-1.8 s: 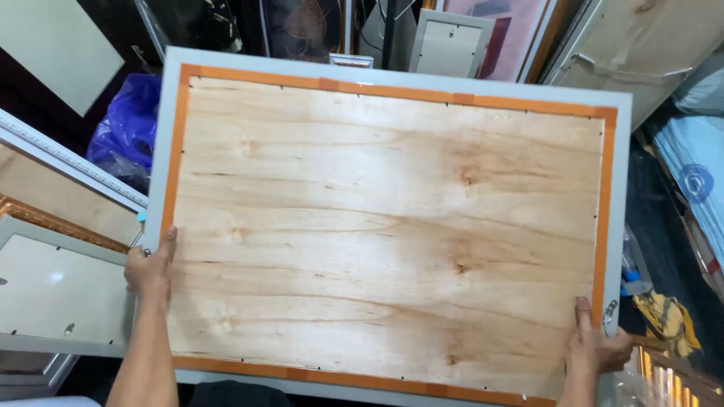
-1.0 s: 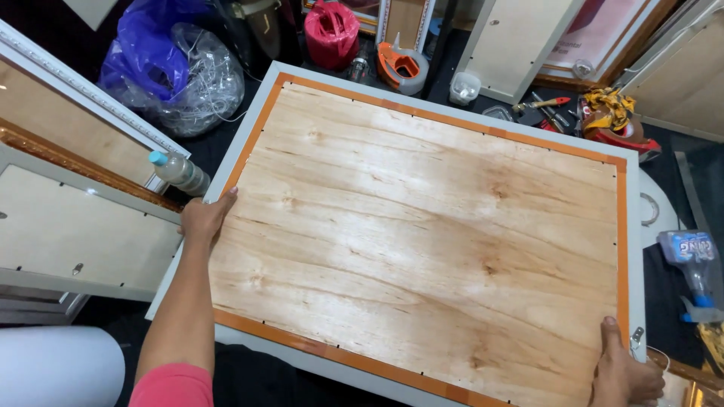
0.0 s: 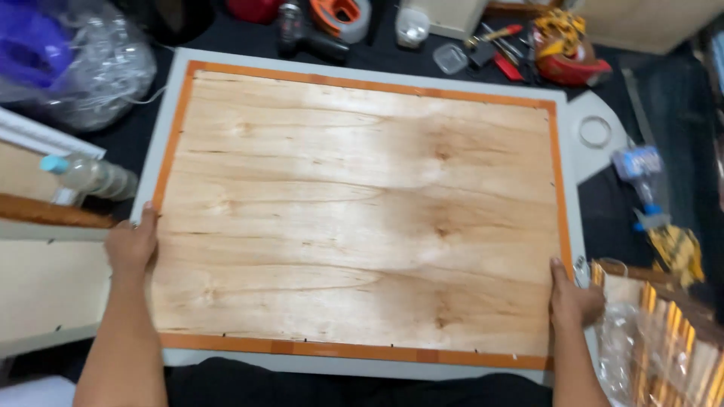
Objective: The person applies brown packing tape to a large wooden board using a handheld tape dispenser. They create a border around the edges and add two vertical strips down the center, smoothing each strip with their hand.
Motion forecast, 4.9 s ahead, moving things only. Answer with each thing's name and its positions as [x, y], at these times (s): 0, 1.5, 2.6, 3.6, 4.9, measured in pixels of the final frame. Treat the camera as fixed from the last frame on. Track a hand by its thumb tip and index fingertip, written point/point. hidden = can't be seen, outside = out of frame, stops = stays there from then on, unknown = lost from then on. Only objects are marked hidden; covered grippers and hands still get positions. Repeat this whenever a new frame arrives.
large gray picture frame with plywood backing: [364, 209] [353, 226] [366, 235] [389, 203] [376, 210]
left hand: [149, 202]/[140, 233] [347, 359]/[344, 362] outside/[389, 404] [336, 342]/[304, 283] [333, 334]/[319, 276]
right hand: [554, 259]/[590, 285] [530, 389]/[542, 379] unknown

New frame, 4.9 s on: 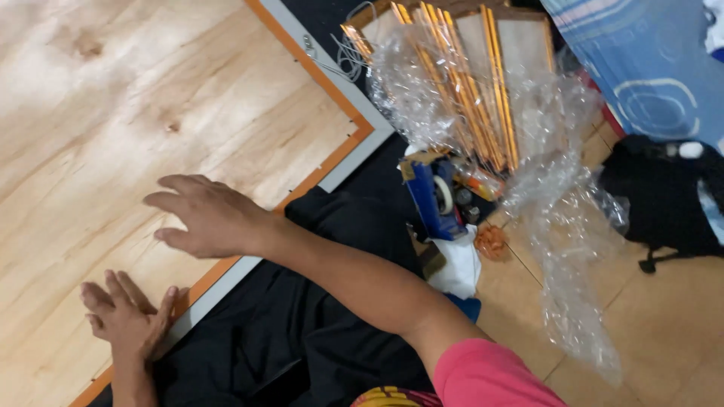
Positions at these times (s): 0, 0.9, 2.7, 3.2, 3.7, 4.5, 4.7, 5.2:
red handheld dispenser with brown packing tape: hidden hidden hidden hidden hidden [151, 300] [160, 281] [166, 230]
right hand: [164, 235]/[151, 200] [353, 230]/[369, 192] outside outside outside [152, 334]/[176, 303] [159, 324]/[182, 293] [183, 276]/[192, 244]

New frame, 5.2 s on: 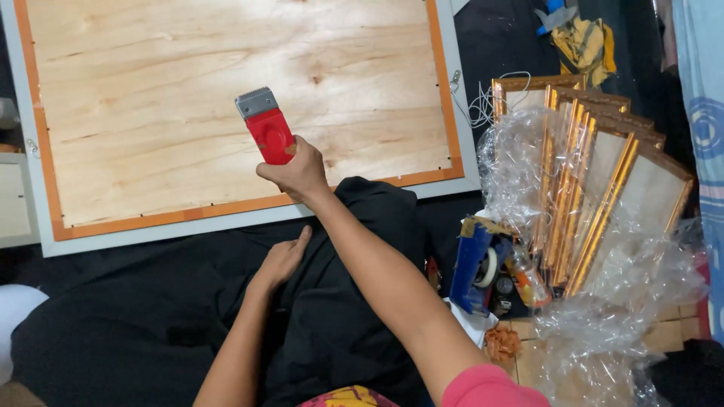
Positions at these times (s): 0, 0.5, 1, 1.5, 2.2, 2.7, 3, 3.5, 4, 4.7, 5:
red handheld dispenser with brown packing tape: [269, 133] [289, 126] [270, 105] [244, 112] [259, 97] [279, 108] [272, 128] [258, 151] [235, 187] [216, 200] [194, 211]
left hand: [311, 228]/[312, 248] [299, 253]/[286, 275] [320, 250]/[317, 237] [405, 182]/[401, 174] [401, 233]/[408, 193] [249, 260]/[231, 218] [203, 219]/[185, 212] [207, 193]/[195, 176] [164, 188]/[168, 178] [191, 184]/[197, 188] [192, 187]/[196, 191]
right hand: [257, 173]/[277, 157] [279, 163]/[289, 142] [257, 148]/[270, 124] [246, 149]/[262, 112] [257, 136]/[276, 108] [269, 145]/[277, 113] [266, 161]/[272, 131] [262, 181]/[264, 158] [251, 212]/[230, 171] [227, 232]/[225, 191] [218, 244]/[205, 194]

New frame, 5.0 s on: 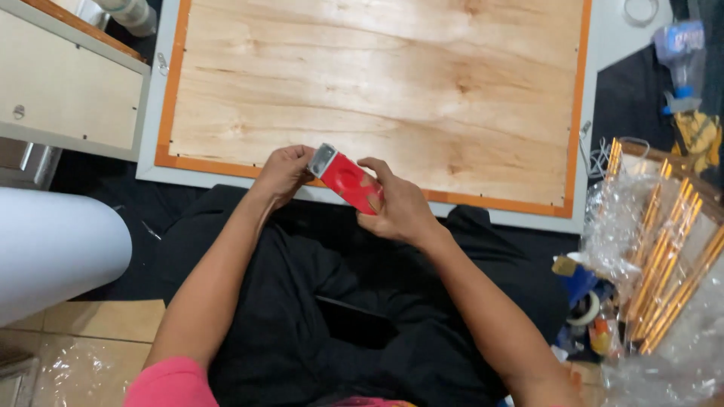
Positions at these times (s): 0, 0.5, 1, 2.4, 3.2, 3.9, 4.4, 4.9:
red handheld dispenser with brown packing tape: [347, 181] [352, 244] [418, 213] [469, 25] [473, 14] [473, 2] stops
left hand: [326, 155]/[324, 161] [330, 180]/[326, 184] [368, 95]/[362, 98] outside outside stops
right hand: [362, 221]/[362, 167] [354, 286]/[365, 219] [412, 249]/[429, 189] [452, 57]/[480, 21] [457, 42]/[483, 13] [451, 31]/[482, 7] stops

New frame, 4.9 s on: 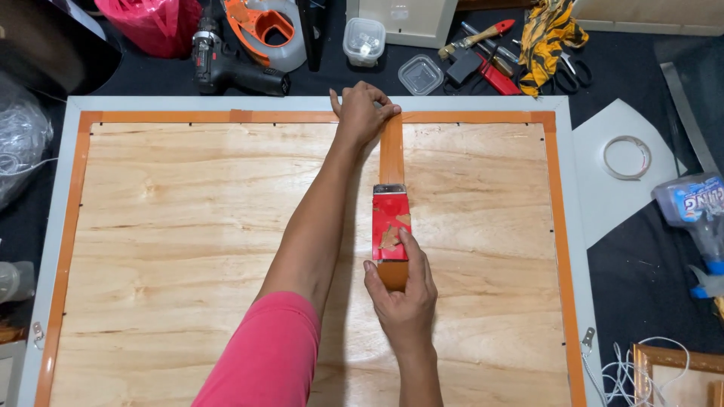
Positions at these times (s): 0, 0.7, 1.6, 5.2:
red handheld dispenser with brown packing tape: [391, 227] [396, 222] [396, 222] [405, 398]
left hand: [402, 106]/[392, 110] [398, 101]/[385, 99] [393, 128]/[408, 110] [403, 129]/[415, 107]
right hand: [369, 265]/[403, 232] [377, 261]/[407, 229] [384, 259]/[408, 227] outside/[412, 383]

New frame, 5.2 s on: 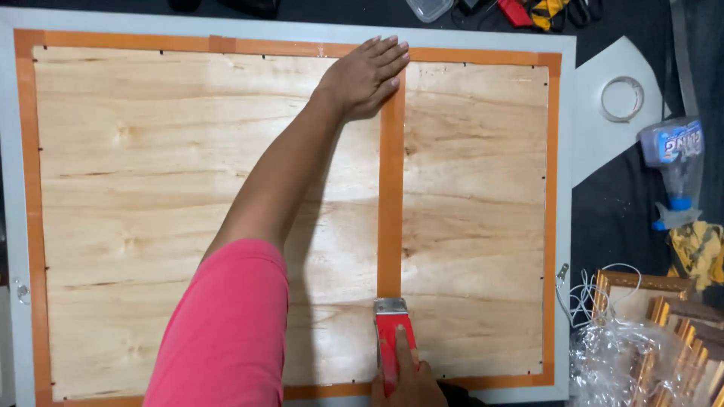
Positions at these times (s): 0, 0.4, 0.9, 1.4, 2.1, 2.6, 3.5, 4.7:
red handheld dispenser with brown packing tape: [395, 339] [395, 337] [394, 334] [388, 328] [381, 332] [383, 350] outside outside
left hand: [397, 79]/[409, 54] [398, 86]/[409, 60] [399, 87]/[410, 63] [402, 178]/[411, 135] [386, 273]/[399, 265] [387, 284]/[401, 274] outside/[390, 354] [365, 393]/[401, 360]
right hand: [379, 373]/[402, 327] [389, 361]/[404, 328] [388, 353]/[403, 320] [378, 356]/[397, 311] [373, 347]/[380, 316] [377, 369]/[385, 342] outside outside

